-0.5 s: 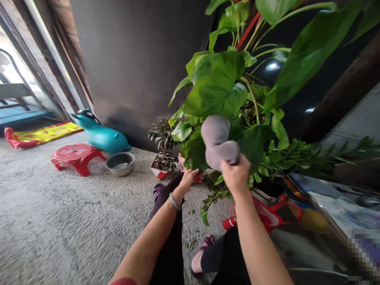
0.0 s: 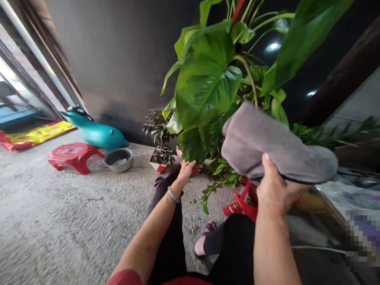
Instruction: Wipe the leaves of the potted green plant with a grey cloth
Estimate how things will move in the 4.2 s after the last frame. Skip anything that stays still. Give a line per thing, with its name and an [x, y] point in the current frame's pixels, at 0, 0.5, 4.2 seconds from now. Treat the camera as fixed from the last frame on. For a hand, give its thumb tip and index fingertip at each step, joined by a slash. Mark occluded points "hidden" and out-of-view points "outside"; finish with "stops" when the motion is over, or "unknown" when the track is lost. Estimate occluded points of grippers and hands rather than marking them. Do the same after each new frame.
grey cloth: [270, 149] [202, 207] [198, 173]
right hand: [261, 153]/[280, 154] [207, 207]/[207, 203] [198, 176]/[202, 173]

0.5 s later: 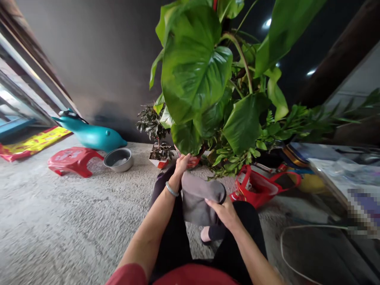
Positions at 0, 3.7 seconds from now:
grey cloth: [201, 199] [196, 166]
right hand: [205, 199]/[206, 195] [196, 169]/[200, 166]

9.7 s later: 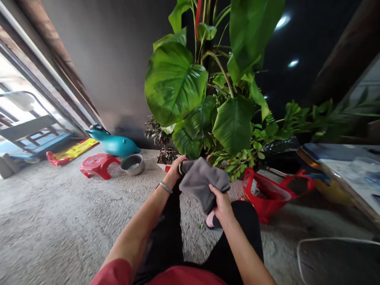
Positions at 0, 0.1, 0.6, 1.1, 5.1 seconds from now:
grey cloth: [203, 181] [209, 192] [234, 82] [258, 141] [280, 124]
left hand: [187, 156]/[187, 158] [187, 156]/[186, 159] [179, 144]/[176, 144] [183, 149]/[179, 151] [163, 131]/[159, 124]
right hand: [209, 183]/[212, 180] [213, 189]/[216, 187] [233, 108]/[236, 107] [252, 140]/[261, 135] [275, 120]/[280, 120]

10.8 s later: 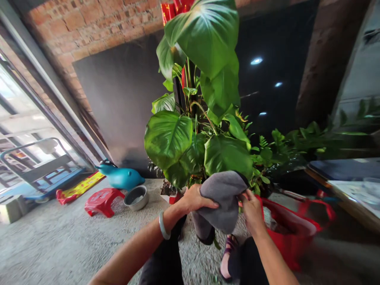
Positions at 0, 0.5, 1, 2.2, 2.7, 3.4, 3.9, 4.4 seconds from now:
grey cloth: [223, 198] [225, 229] [203, 204] [168, 163] [176, 181] [166, 163] [190, 206] [211, 227]
right hand: [237, 190]/[236, 188] [240, 200]/[239, 189] [206, 202]/[204, 207] [190, 180]/[190, 180] [194, 195]/[193, 195] [202, 178]/[199, 180] [212, 197]/[209, 198] [235, 232]/[231, 231]

